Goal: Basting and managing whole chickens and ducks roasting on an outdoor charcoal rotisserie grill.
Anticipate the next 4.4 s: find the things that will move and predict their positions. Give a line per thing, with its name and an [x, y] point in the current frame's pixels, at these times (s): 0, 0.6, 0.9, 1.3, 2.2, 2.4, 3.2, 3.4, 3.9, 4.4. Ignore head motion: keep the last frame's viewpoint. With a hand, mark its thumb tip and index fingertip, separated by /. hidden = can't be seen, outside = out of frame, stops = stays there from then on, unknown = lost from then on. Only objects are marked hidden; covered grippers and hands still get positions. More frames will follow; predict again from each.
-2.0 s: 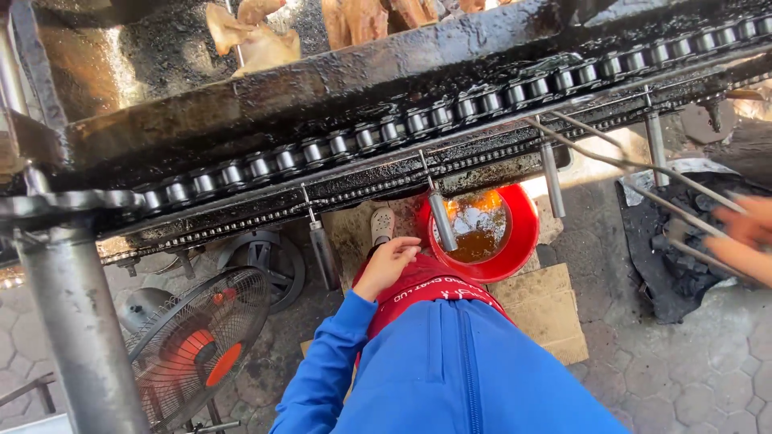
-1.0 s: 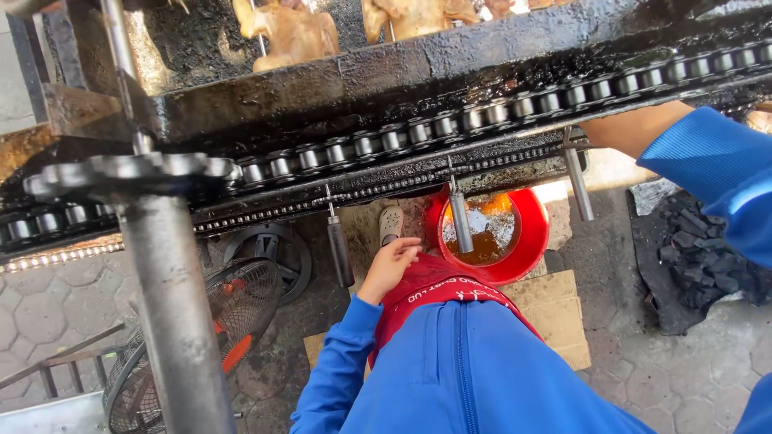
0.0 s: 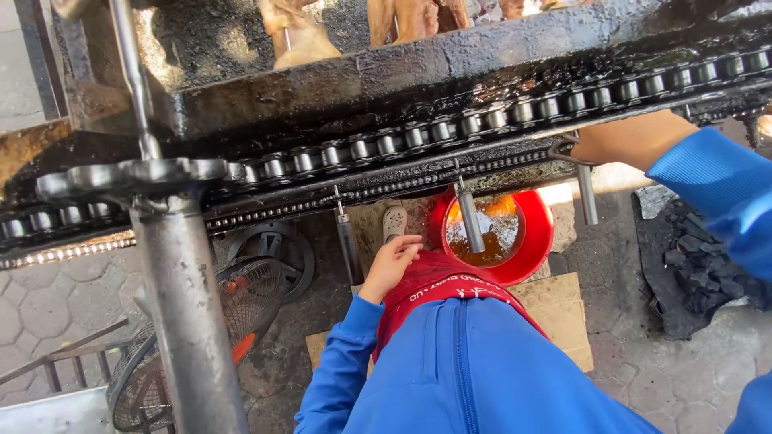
long metal tongs: [562, 149] [535, 135] [526, 142] [535, 147] [560, 140] [565, 137] [536, 108] [517, 99] [527, 124] [523, 113]
spit with pale golden duck: [468, 217] [468, 217] [468, 217] [468, 217] [468, 217] [468, 217] [458, 86] [440, 90] [432, 103] [427, 106]
left hand: [413, 248]/[418, 238] [415, 243]/[421, 235] [420, 243]/[426, 234] [417, 249]/[422, 240] [413, 252]/[418, 243] [412, 251]/[418, 242] [465, 206]/[465, 223] [440, 205]/[435, 224] [435, 211]/[427, 229] [433, 212]/[425, 229]
right hand: [567, 150]/[600, 151] [525, 149]/[517, 152] [515, 149]/[510, 152] [548, 178]/[543, 168] [589, 155]/[602, 144] [592, 147]/[606, 126] [550, 133]/[541, 141] [524, 120]/[521, 129] [533, 162]/[531, 172] [526, 124]/[521, 131]

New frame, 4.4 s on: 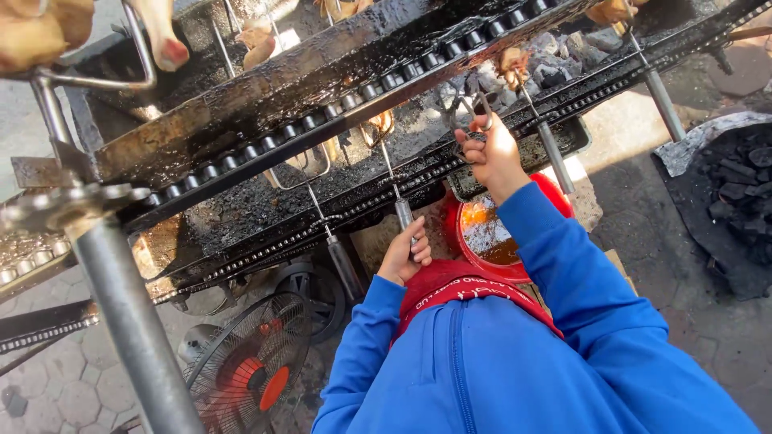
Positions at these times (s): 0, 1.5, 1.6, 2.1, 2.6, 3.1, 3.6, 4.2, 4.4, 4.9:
long metal tongs: [473, 108] [456, 100] [460, 100] [458, 105] [459, 117] [466, 121] [493, 145] [483, 124] [480, 117] [473, 100]
spit with pale golden duck: [378, 125] [376, 127] [380, 129] [385, 124] [387, 126] [390, 122] [376, 114] [365, 129] [361, 136] [361, 128]
left hand: [418, 219]/[415, 237] [423, 218]/[419, 236] [423, 220]/[419, 238] [422, 221]/[418, 239] [423, 221]/[418, 239] [421, 225]/[416, 243] [402, 220]/[399, 232] [406, 220]/[405, 232] stops
right hand: [478, 117]/[477, 125] [455, 98]/[451, 103] [460, 94]/[454, 100] [458, 109]/[453, 114] [470, 134]/[464, 141] [483, 154]/[488, 159] [530, 200]/[537, 203] [436, 67]/[441, 49] [440, 86]/[443, 67] [479, 123]/[498, 109]

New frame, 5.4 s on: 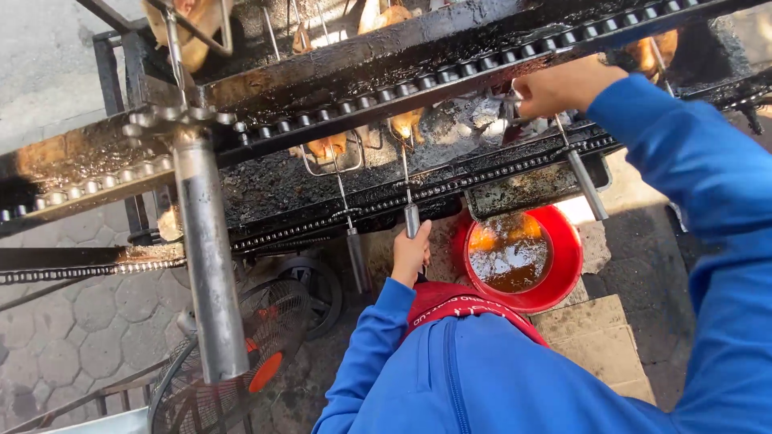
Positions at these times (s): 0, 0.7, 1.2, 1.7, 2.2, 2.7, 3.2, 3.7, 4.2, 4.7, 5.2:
long metal tongs: [509, 101] [558, 159] [561, 155] [641, 132] outside outside [685, 94] [646, 60] [664, 78] [684, 98] [706, 120]
spit with browned roast duck: [651, 53] [651, 53] [651, 53] [651, 53] [651, 53] [679, 54] outside outside outside outside outside
spit with pale golden duck: [404, 125] [410, 101] [411, 95] [442, 111] stops
left hand: [428, 224]/[424, 238] [429, 213]/[425, 221] [464, 211]/[461, 217] [509, 231]/[502, 214] [649, 206]/[638, 202] [666, 173]/[658, 191] [587, 67]/[595, 73] [510, 72]/[511, 77] [522, 65]/[517, 72] [532, 66]/[536, 73] [646, 113]/[654, 134]
right hand: [522, 112]/[533, 101] [594, 220]/[597, 226] [594, 248]/[603, 261] [650, 230]/[650, 237] [758, 228]/[755, 239] outside [666, 132]/[674, 133] [627, 95]/[635, 95] [630, 82]/[640, 84] [640, 71]/[646, 73] [716, 180]/[723, 178]

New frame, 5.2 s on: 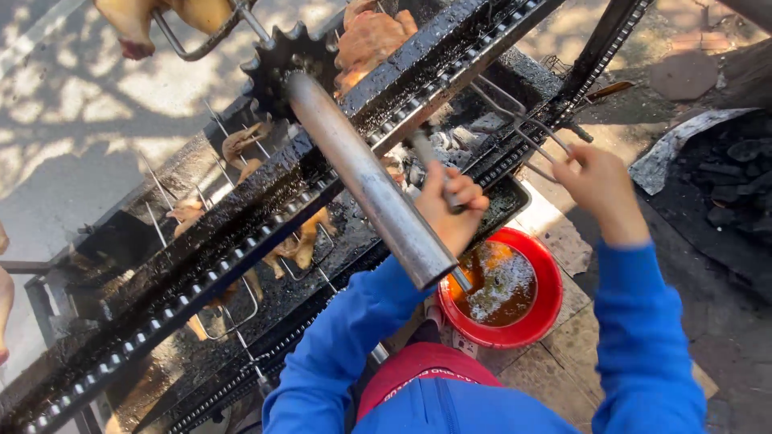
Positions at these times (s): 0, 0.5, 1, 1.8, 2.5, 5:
long metal tongs: [519, 121] [713, 307] [709, 321] [469, 235] [396, 212] [464, 231]
spit with browned roast duck: [374, 54] [434, 90] [453, 96] [436, 99] stops
left hand: [436, 163]/[451, 177] [543, 171]/[549, 182] [558, 183]/[564, 193] [418, 334]/[423, 327] [371, 351]/[376, 344] outside
right hand: [556, 167]/[566, 158] outside [737, 419]/[718, 415] [550, 281]/[564, 286] [439, 224]/[460, 222] [515, 298]/[515, 306]

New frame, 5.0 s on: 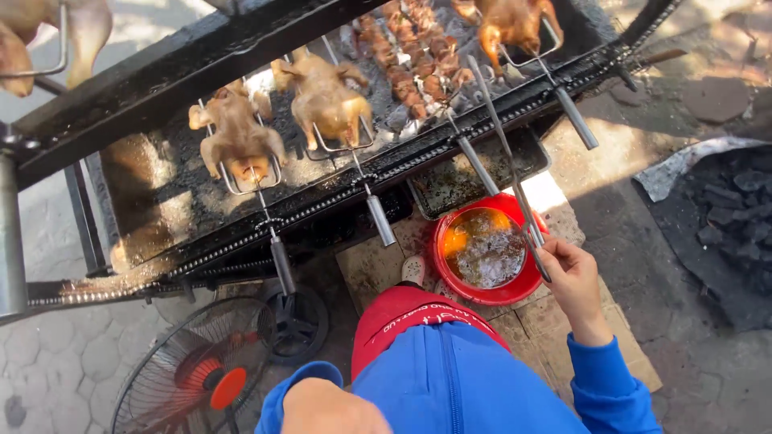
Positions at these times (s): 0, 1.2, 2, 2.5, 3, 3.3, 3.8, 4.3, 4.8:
long metal tongs: [513, 175] hidden hidden [510, 161] [578, 235] [555, 209] [563, 179] [526, 113] [518, 108]
left hand: outside [300, 328]/[315, 326] [305, 293]/[316, 294] [369, 277]/[382, 281] [467, 316]/[473, 320] [513, 327]/[517, 333] [579, 355]/[586, 355] [484, 324]/[491, 319] [447, 293]/[455, 289]
right hand: [540, 251]/[537, 259] [400, 78]/[415, 71] [433, 80]/[443, 72] [568, 235]/[592, 245] [586, 333]/[589, 346] [563, 304]/[569, 313] [605, 253]/[615, 256] [562, 133]/[573, 131] [549, 120]/[558, 119]

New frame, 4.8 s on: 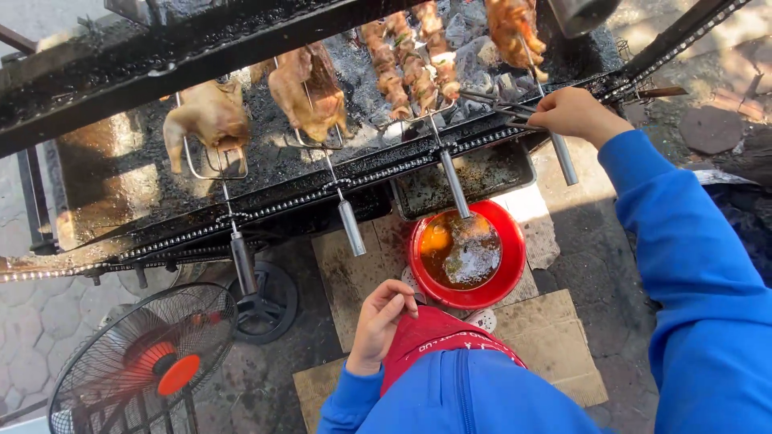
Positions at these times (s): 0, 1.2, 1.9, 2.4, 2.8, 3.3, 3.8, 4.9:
long metal tongs: [501, 106] [549, 179] [660, 370] [713, 278] [705, 245] [687, 254] [706, 268] [643, 291]
left hand: [399, 299]/[408, 295] [409, 282]/[417, 281] [557, 354]/[561, 358] [563, 351]/[565, 354] [549, 353]/[551, 356] [535, 366]/[537, 368] [558, 359]/[559, 361] [415, 272]/[417, 264]
right hand: [531, 122]/[541, 122] [588, 258]/[596, 259] [640, 420]/[635, 430] [684, 299]/[677, 305] [686, 248]/[677, 250] [691, 253]/[683, 258] [696, 300]/[697, 304] outside/[677, 430]

